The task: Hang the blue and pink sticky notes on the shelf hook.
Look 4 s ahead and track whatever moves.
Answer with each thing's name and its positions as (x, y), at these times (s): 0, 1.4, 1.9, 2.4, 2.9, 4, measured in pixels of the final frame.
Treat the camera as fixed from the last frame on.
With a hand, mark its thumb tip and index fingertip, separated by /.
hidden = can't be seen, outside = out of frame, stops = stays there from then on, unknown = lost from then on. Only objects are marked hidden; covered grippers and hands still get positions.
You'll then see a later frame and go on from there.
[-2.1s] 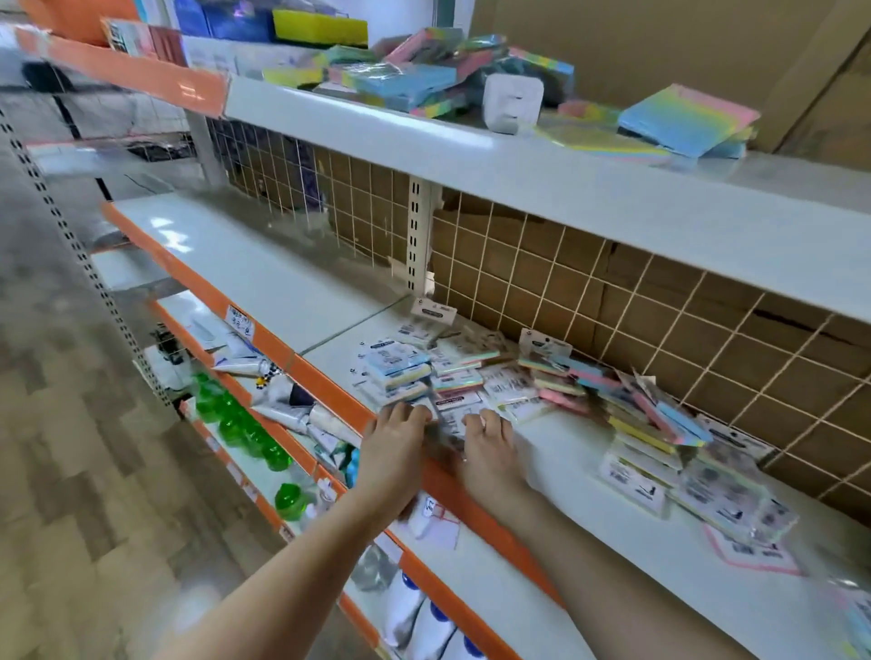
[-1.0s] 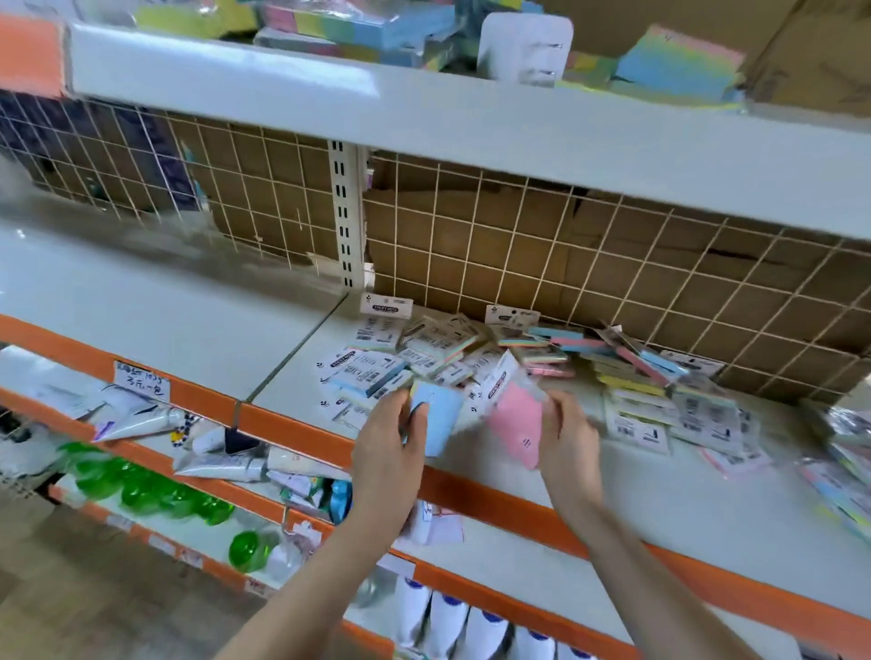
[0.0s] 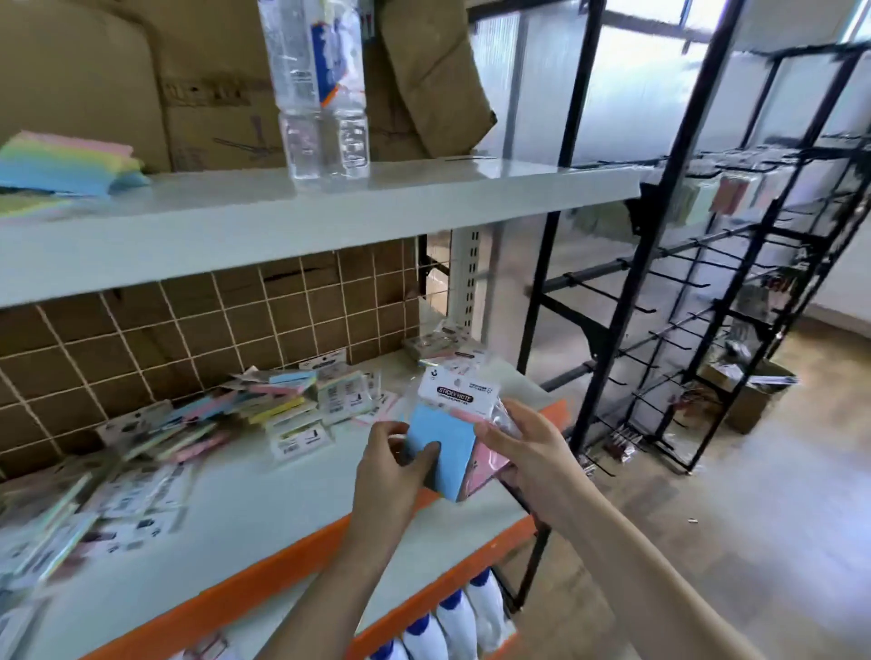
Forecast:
blue sticky note pack: (446, 433) (829, 321) (845, 267) (837, 266) (787, 242) (688, 223)
pink sticky note pack: (487, 456) (861, 353) outside outside (832, 231) (740, 219)
left hand: (433, 439)/(408, 427) outside/(844, 308) (866, 255)/(845, 246) (860, 232)/(828, 235) (805, 206)/(794, 223) (735, 167)/(714, 204)
right hand: (474, 426)/(469, 413) outside outside outside/(870, 246) (824, 214)/(826, 207) (727, 181)/(734, 188)

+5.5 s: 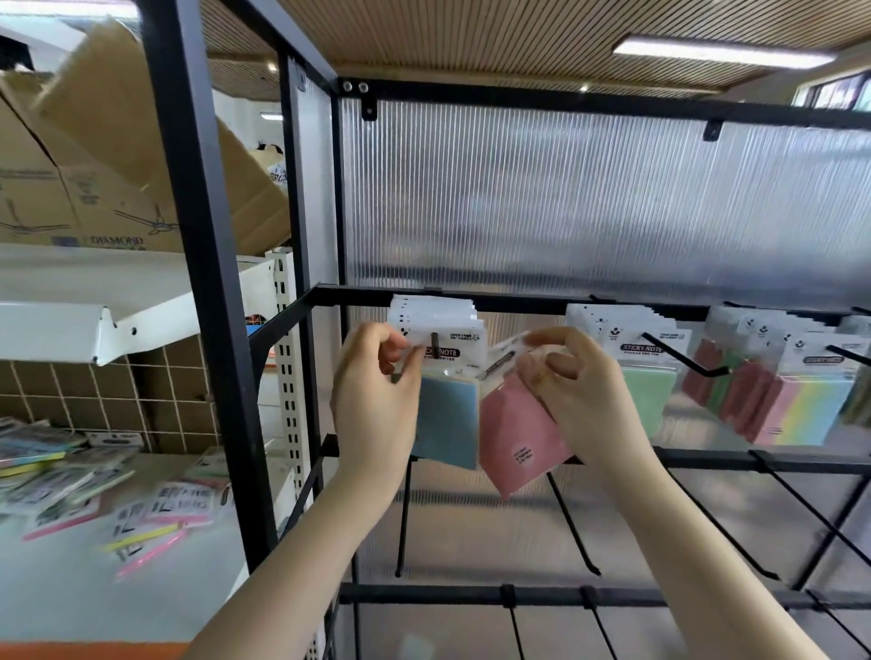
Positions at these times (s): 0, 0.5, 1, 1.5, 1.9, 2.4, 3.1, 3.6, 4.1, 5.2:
blue sticky note pack: (442, 401) (430, 382) stops
pink sticky note pack: (520, 425) (588, 443) (722, 471) outside outside outside outside outside outside hidden
left hand: (417, 346)/(403, 346) (564, 432)/(555, 433) (695, 465)/(694, 435) outside outside outside outside outside outside (454, 494)/(445, 430)
right hand: (519, 351)/(521, 341) (635, 385)/(648, 367) (751, 434)/(778, 401) outside outside outside outside outside outside (509, 467)/(484, 435)

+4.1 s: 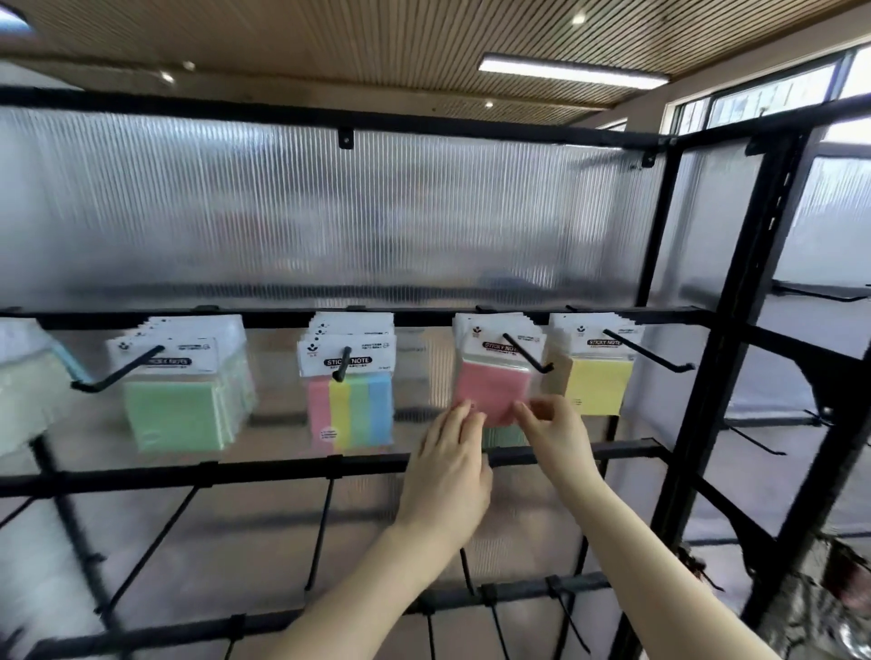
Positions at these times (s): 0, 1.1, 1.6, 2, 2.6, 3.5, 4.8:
left hand: (484, 445)/(481, 395) outside outside outside outside outside outside
right hand: (513, 400)/(519, 406) outside outside outside outside outside outside

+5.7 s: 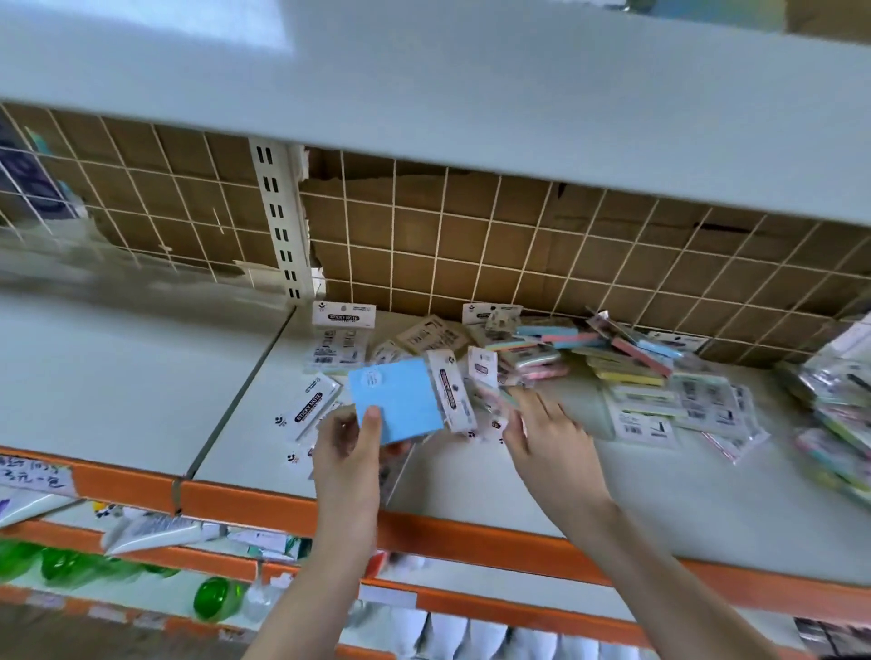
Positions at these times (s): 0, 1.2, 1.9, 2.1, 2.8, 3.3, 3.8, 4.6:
blue sticky note pack: (408, 397) outside outside outside outside outside outside outside
pink sticky note pack: (493, 391) outside hidden outside outside outside outside outside
left hand: (373, 406)/(376, 409) outside outside outside outside outside outside outside
right hand: (513, 424)/(508, 402) outside unknown

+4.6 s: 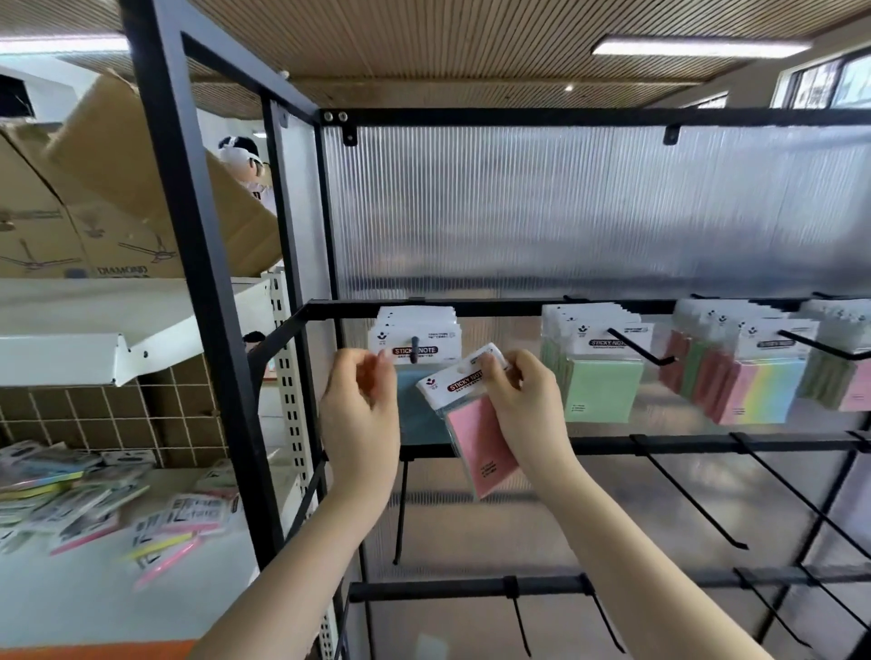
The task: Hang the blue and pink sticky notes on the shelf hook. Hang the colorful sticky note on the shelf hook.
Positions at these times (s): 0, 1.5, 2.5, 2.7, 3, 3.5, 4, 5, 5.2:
pink sticky note pack: (476, 425) outside outside outside outside outside outside hidden hidden
left hand: (385, 351)/(382, 370) outside outside (864, 350)/(847, 353) (839, 374)/(818, 386) (801, 473)/(806, 472) (552, 554)/(554, 545) outside outside
right hand: (485, 352)/(490, 383) outside outside outside outside (849, 453)/(829, 462) (586, 538)/(598, 569) outside outside

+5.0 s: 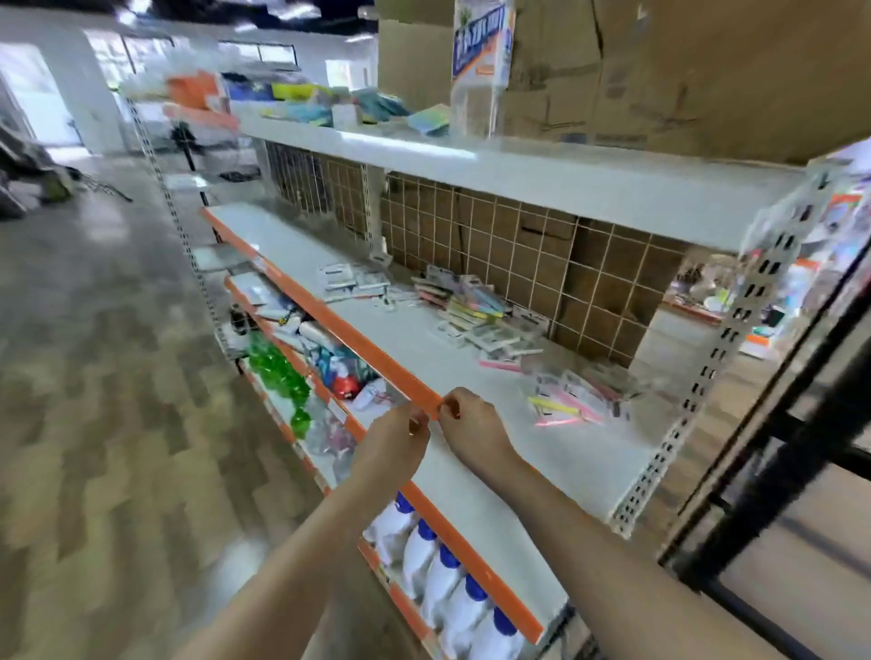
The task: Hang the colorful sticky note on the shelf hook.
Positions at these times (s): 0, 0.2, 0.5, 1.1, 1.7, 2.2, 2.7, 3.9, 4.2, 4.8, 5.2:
rainbow striped sticky note pack: hidden hidden hidden (430, 274) (441, 282) (420, 291) (398, 278) (540, 422) (620, 576) hidden hidden
rainbow striped sticky note pack: hidden hidden hidden (473, 284) (462, 298) (453, 308) (449, 319) (540, 472) outside hidden hidden
left hand: (413, 420)/(424, 422) (392, 378)/(404, 377) (394, 350)/(403, 349) (418, 284)/(423, 282) (437, 294)/(459, 277) (417, 313)/(430, 298) (396, 277)/(392, 271) (521, 432)/(533, 420) (586, 513)/(603, 532) unknown
right hand: (449, 406)/(446, 411) (429, 366)/(423, 365) (434, 341)/(430, 341) (470, 277)/(485, 282) (447, 307)/(469, 299) (442, 318)/(459, 309) (436, 327)/(454, 313) (560, 442)/(571, 429) (710, 647)/(697, 619) unknown

